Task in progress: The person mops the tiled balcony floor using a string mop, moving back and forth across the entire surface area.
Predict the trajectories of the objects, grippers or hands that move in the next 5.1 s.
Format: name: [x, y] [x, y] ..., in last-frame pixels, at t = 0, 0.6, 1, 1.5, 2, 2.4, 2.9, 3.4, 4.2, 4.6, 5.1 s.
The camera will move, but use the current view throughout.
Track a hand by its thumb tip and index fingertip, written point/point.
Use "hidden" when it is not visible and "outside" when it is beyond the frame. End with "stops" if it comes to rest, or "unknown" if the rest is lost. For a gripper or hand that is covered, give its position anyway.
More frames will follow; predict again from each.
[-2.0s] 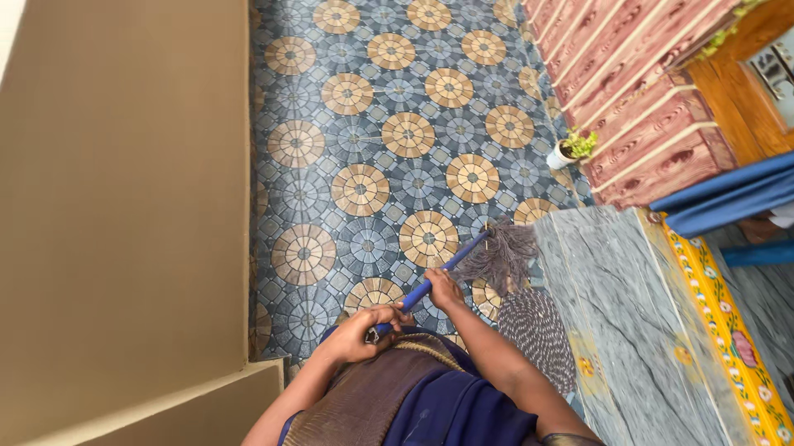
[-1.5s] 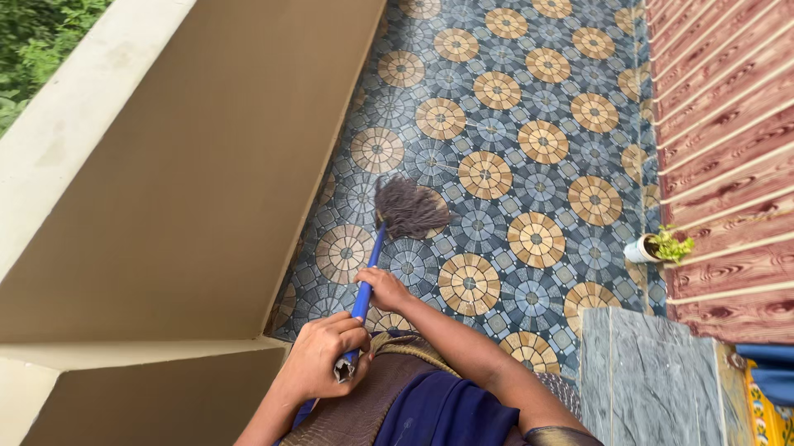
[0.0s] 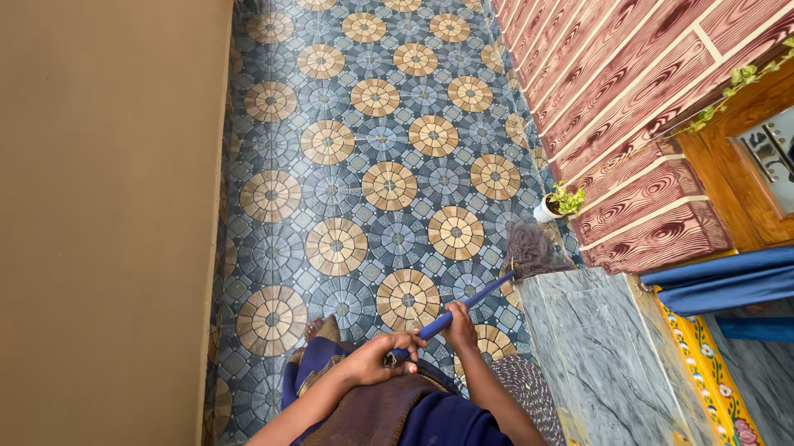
string mop with blue handle: [491, 287] [352, 309] [282, 306] [381, 254] [453, 291] [398, 261] [279, 270] [289, 254] [403, 295] [414, 312] [325, 273]
left hand: [414, 372]/[412, 359] [331, 428]/[310, 416] [360, 419]/[345, 411] [366, 380]/[362, 370] [371, 374]/[369, 363] [324, 371]/[318, 361] [296, 367]/[283, 367] [331, 366]/[322, 360] [326, 394]/[330, 382] [314, 385]/[315, 375] [279, 369]/[266, 363]
right hand: [440, 312]/[445, 303] [340, 341]/[339, 330] [311, 332]/[305, 333] [375, 283]/[368, 281] [416, 311]/[418, 301] [367, 296]/[367, 286] [294, 318]/[292, 304] [313, 312]/[311, 298] [364, 331]/[373, 325] [363, 338]/[370, 328] [310, 315]/[312, 299]

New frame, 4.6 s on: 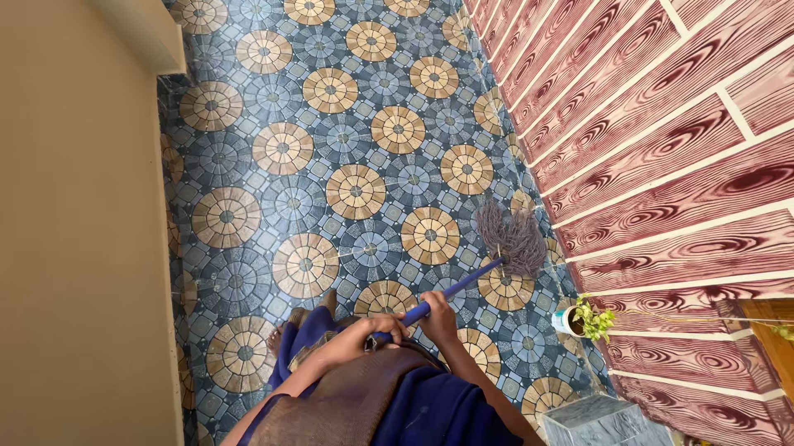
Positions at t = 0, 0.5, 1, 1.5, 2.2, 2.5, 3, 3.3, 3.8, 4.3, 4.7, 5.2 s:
string mop with blue handle: [476, 275] [388, 242] [289, 223] [306, 180] [306, 169] [324, 168] [382, 187] [391, 221] [294, 245] [298, 252] [393, 231] [515, 320]
left hand: [398, 353]/[397, 344] [378, 337]/[360, 333] [388, 306]/[368, 302] [393, 287]/[386, 280] [377, 262]/[367, 259] [375, 276]/[378, 263] [374, 292]/[369, 283] [340, 289]/[331, 287] [267, 327]/[241, 312] [272, 396]/[245, 368] [389, 357]/[375, 345] [432, 421]/[429, 409]
right hand: [416, 309]/[422, 299] [364, 290]/[364, 274] [321, 280]/[318, 270] [336, 249]/[333, 238] [326, 237]/[322, 231] [341, 228]/[337, 224] [367, 246]/[373, 236] [352, 267]/[362, 256] [278, 297]/[281, 282] [275, 315]/[282, 305] [363, 282]/[366, 270] [444, 333]/[452, 329]

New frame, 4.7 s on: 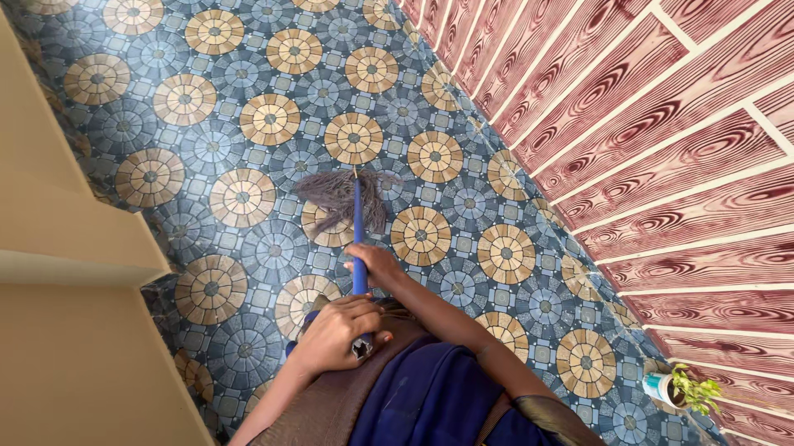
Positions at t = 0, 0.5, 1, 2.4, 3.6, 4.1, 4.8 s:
string mop with blue handle: [359, 208] [504, 259] [554, 320] [417, 177] [280, 287] [245, 204] [403, 158]
left hand: [389, 337]/[372, 329] [449, 382]/[443, 373] [501, 382]/[487, 378] [454, 292]/[445, 284] [405, 285]/[380, 292] [358, 233]/[347, 229] [348, 211]/[345, 209]
right hand: [346, 267]/[346, 253] [441, 291]/[448, 285] [476, 327]/[486, 318] [417, 240]/[417, 227] [336, 314]/[329, 309] [302, 238]/[298, 236] [398, 209]/[399, 203]

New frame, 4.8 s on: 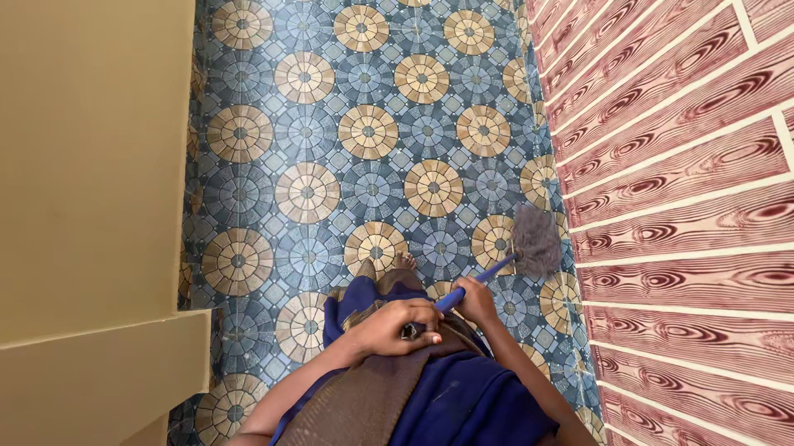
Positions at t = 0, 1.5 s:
string mop with blue handle: [494, 270] [339, 160]
left hand: [437, 343]/[431, 333] [470, 236]/[468, 219]
right hand: [453, 296]/[457, 291] [375, 211]/[370, 201]

